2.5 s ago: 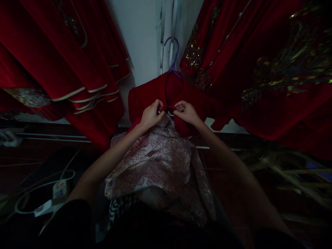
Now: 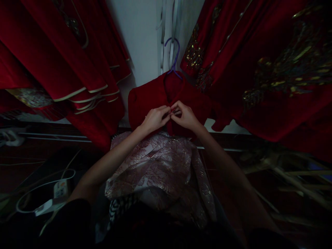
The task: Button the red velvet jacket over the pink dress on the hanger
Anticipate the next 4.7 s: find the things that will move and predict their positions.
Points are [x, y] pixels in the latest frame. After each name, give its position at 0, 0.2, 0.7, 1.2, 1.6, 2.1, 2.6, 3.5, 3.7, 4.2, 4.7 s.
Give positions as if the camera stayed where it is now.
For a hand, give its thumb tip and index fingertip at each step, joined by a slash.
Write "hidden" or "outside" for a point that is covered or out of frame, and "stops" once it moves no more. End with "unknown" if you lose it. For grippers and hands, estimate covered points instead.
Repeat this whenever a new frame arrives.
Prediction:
left hand: [170, 116]/[170, 117] [171, 118]/[173, 115] [169, 127]/[172, 114] [153, 119]/[151, 115] [155, 119]/[151, 117] [153, 117]/[153, 115] [153, 116]/[153, 113] [150, 118]/[152, 115] [152, 117]/[153, 115] stops
right hand: [171, 115]/[172, 111] [171, 113]/[172, 110] [172, 125]/[176, 113] [174, 142]/[176, 133] [162, 130]/[163, 123] [154, 119]/[154, 118] [155, 116]/[155, 115] [153, 117]/[153, 117] [155, 116]/[155, 116] stops

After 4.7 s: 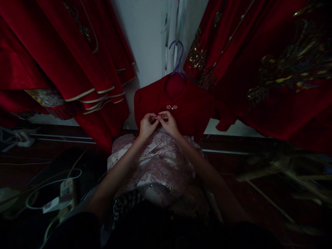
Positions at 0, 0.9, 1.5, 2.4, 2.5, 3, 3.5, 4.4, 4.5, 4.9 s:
left hand: [158, 119]/[156, 117] [145, 125]/[146, 121] [164, 137]/[165, 126] [179, 132]/[173, 129] [180, 135]/[176, 132] [173, 135]/[172, 135] [169, 138]/[168, 133] [161, 133]/[163, 131] [156, 132]/[158, 129] [156, 136]/[152, 132]
right hand: [159, 117]/[160, 115] [179, 124]/[182, 118] [203, 123]/[200, 116] [185, 132]/[181, 131] [184, 134]/[181, 133] [182, 138]/[178, 138] [176, 144]/[174, 132] [171, 142]/[170, 139] [173, 141]/[172, 139] [172, 140]/[172, 134]

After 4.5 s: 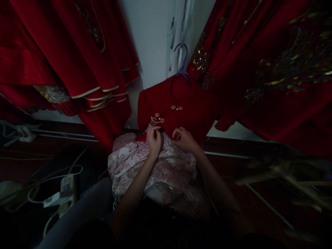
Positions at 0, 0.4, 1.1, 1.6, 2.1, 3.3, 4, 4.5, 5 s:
left hand: [158, 131]/[160, 128] [158, 136]/[154, 131] [166, 138]/[161, 133] [166, 139]/[165, 138] [166, 140]/[165, 138] [165, 139]/[165, 138] [166, 138]/[164, 138] [167, 139]/[166, 139] [168, 139]/[168, 138]
right hand: [174, 140]/[173, 138] [174, 139]/[174, 134] [171, 137]/[173, 134] [169, 136]/[169, 134] [169, 136]/[169, 134] [169, 138]/[168, 133] [168, 137]/[168, 132] stops

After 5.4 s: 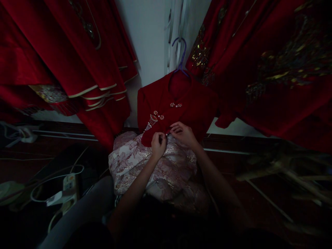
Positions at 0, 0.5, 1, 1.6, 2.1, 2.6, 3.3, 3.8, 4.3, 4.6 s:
left hand: [164, 136]/[165, 136] [168, 137]/[164, 135] [168, 137]/[165, 136] [168, 136]/[164, 135] [156, 114]/[157, 116] [159, 115]/[161, 116] [177, 110]/[177, 106] [179, 108]/[178, 106] [178, 106]/[177, 105] [178, 102]/[178, 101]
right hand: [172, 131]/[171, 127] [174, 131]/[171, 130] [171, 135]/[168, 133] [172, 137]/[168, 133] [174, 137]/[173, 131] [178, 136]/[176, 131] [184, 137]/[185, 136] [190, 137]/[191, 136] [190, 136]/[194, 133] [188, 135]/[194, 131]

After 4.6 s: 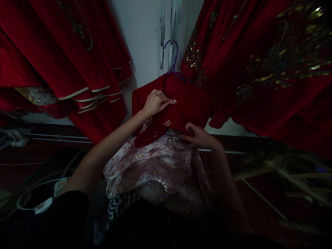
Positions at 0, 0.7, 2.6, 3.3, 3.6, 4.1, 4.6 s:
red velvet jacket: [174, 108] [174, 111] [134, 124] [139, 125] stops
pink brocade dress: [157, 163] [157, 163] [160, 154] [159, 154] [158, 156] stops
left hand: [171, 104]/[171, 103] [171, 104]/[172, 101] [143, 113]/[141, 110] [138, 88]/[138, 95] [139, 105]/[136, 110] [175, 115]/[174, 115] [166, 120]/[167, 120]
right hand: [181, 136]/[187, 133] [182, 98]/[178, 93] [207, 94]/[205, 94] [209, 91]/[208, 91] [214, 104]/[211, 104] [192, 116]/[191, 114] [219, 107]/[219, 105]

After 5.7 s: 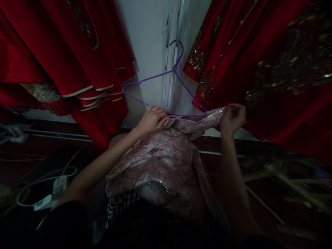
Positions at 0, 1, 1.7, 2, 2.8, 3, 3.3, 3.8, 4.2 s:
red velvet jacket: [141, 125] [141, 125] [141, 125] [141, 125] [140, 125] [136, 122] [132, 113] [147, 110] [142, 110]
pink brocade dress: [160, 159] [160, 154] [160, 154] [160, 154] [161, 152] [161, 152] [162, 154] stops
left hand: [169, 119]/[170, 118] [131, 96]/[132, 100] [141, 90]/[142, 92] [132, 87]/[140, 92] [145, 122]/[141, 118] [139, 113]/[137, 110] [139, 91]/[136, 90] [163, 76]/[158, 74] [153, 78]/[152, 78]
right hand: [230, 108]/[228, 105] [211, 87]/[212, 83] [208, 88]/[209, 84] [208, 87]/[208, 82] [207, 88]/[207, 83] [207, 88]/[208, 82] [204, 90]/[208, 84] [203, 89]/[203, 87] [179, 103]/[178, 106]

